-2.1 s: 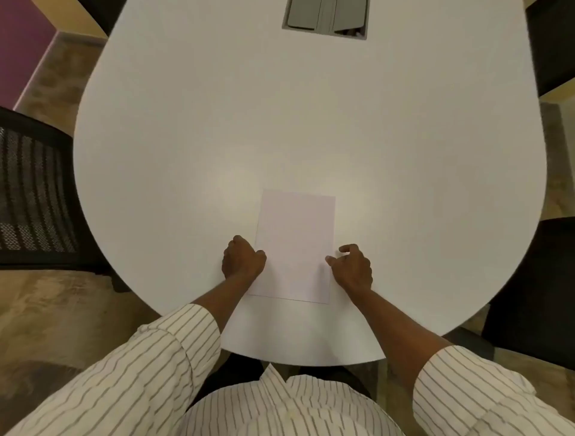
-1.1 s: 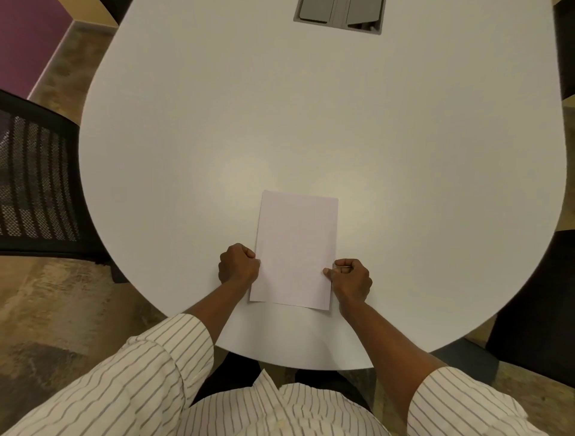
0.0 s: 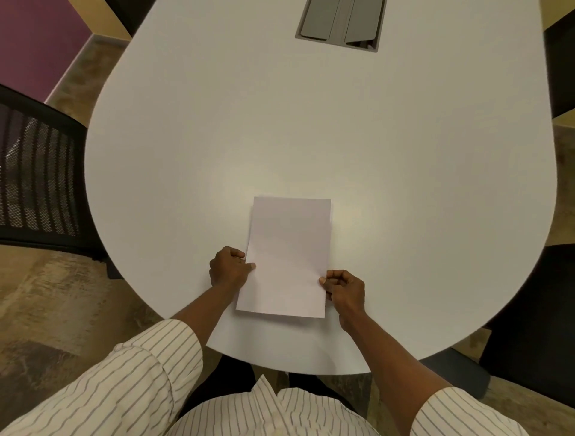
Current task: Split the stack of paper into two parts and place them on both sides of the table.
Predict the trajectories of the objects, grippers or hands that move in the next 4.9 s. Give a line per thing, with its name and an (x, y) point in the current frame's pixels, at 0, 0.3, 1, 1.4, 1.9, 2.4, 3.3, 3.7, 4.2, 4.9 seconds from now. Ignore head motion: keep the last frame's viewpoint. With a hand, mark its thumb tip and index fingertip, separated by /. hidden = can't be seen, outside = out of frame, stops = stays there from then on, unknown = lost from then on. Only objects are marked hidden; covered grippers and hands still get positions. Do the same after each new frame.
white paper sheet: (287, 256) (282, 260) (266, 256) (221, 239) (187, 203) (193, 174) (195, 177) (193, 176) (178, 165) (178, 165)
left hand: (256, 266)/(243, 259) (251, 267)/(243, 261) (222, 258)/(225, 257) (170, 227)/(173, 226) (141, 174)/(142, 171) (148, 142)/(151, 137) (146, 138)/(152, 136) (151, 136)/(152, 134) (215, 207)/(209, 211) (258, 257)/(242, 256)
right hand: (320, 282)/(325, 278) (315, 284)/(320, 280) (299, 284)/(302, 284) (233, 267)/(237, 272) (174, 226)/(173, 229) (169, 194)/(171, 199) (168, 186)/(166, 196) (166, 188)/(168, 201) (250, 223)/(247, 232) (310, 269)/(328, 267)

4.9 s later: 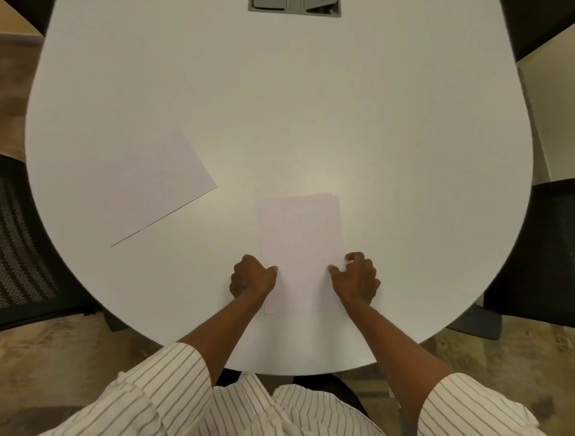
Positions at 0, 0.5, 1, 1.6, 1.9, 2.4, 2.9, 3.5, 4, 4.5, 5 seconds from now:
white paper sheet: (301, 253) (305, 260) (308, 258) (325, 270) (356, 272) (413, 244) (433, 207) (430, 194) (427, 196) (434, 198) (434, 198)
left hand: (276, 268)/(257, 271) (276, 278)/(267, 280) (273, 274)/(270, 281) (293, 289)/(287, 292) (320, 288)/(315, 294) (391, 272)/(389, 280) (436, 240)/(436, 248) (436, 230)/(436, 235) (433, 231)/(434, 237) (438, 237)/(428, 248) (364, 242)/(343, 254)
right hand: (331, 267)/(347, 260) (338, 271)/(346, 269) (342, 269)/(347, 268) (361, 279)/(365, 278) (396, 279)/(400, 278) (452, 240)/(455, 238) (465, 194)/(467, 191) (459, 178)/(460, 172) (453, 180)/(456, 170) (456, 178)/(457, 174) (386, 240)/(386, 238)

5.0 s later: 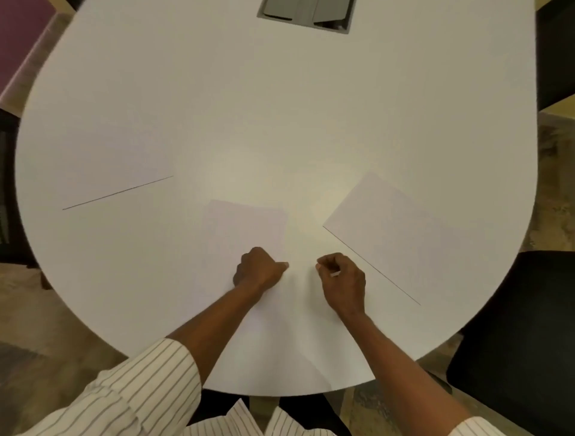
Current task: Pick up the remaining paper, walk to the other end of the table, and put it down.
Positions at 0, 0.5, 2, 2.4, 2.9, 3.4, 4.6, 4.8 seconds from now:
white paper sheet: (241, 256) (241, 256) (235, 272) (235, 281) (289, 332) outside outside outside
left hand: (293, 263)/(274, 271) (203, 271)/(187, 275) (192, 286)/(187, 282) (187, 282)/(185, 281) (235, 314)/(233, 311) outside outside outside
right hand: (319, 267)/(319, 265) (276, 277)/(288, 272) (270, 286)/(274, 292) (267, 301)/(270, 307) (322, 387)/(323, 395) outside outside outside

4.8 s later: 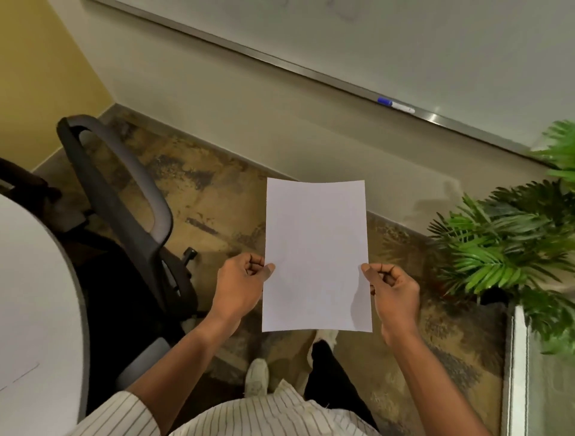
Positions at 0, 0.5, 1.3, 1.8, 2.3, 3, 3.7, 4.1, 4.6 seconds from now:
white paper sheet: (316, 255) (321, 157) (209, 68) (135, 42) (46, 16) outside outside outside outside
left hand: (271, 263)/(268, 267) (285, 183)/(286, 187) (190, 100)/(192, 103) (125, 75)/(127, 79) (42, 44)/(47, 47) outside outside outside outside
right hand: (365, 266)/(367, 268) (357, 159)/(359, 160) (243, 69)/(245, 70) (167, 41)/(169, 41) (74, 15)/(76, 15) outside outside outside outside

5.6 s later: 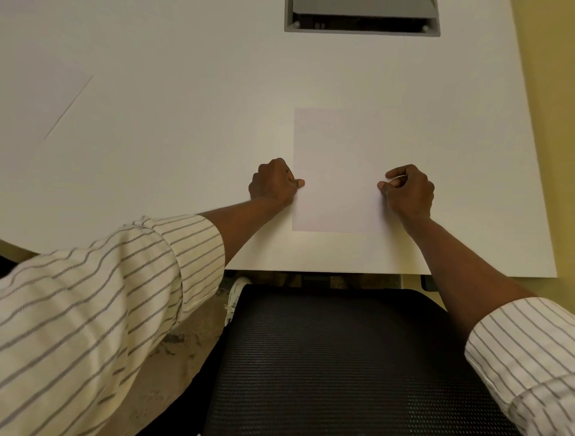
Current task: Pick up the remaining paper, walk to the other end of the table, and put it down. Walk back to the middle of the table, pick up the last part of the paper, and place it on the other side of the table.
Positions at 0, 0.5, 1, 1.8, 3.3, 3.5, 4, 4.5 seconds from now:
left hand: (301, 181)/(289, 181) (300, 181)/(289, 181) (279, 205)/(265, 207) (142, 275)/(132, 279) outside outside outside outside
right hand: (382, 185)/(389, 178) (385, 184)/(390, 179) (358, 194)/(363, 191) (188, 255)/(196, 245) outside outside outside outside

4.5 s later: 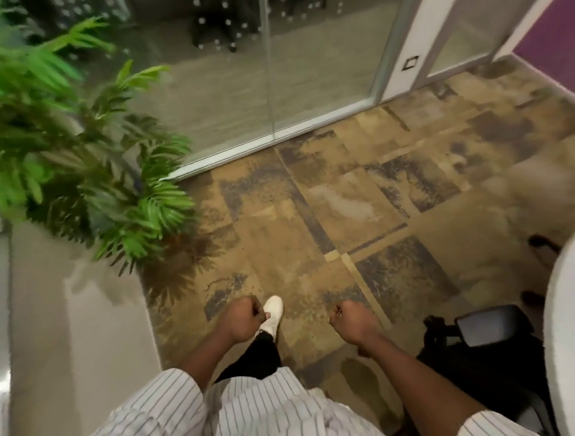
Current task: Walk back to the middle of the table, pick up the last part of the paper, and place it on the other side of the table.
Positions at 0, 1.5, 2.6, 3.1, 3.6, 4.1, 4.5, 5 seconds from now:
left hand: (269, 312)/(259, 317) (490, 164)/(489, 157) outside outside outside outside outside outside
right hand: (333, 314)/(337, 324) (525, 204)/(523, 209) outside outside outside outside outside outside

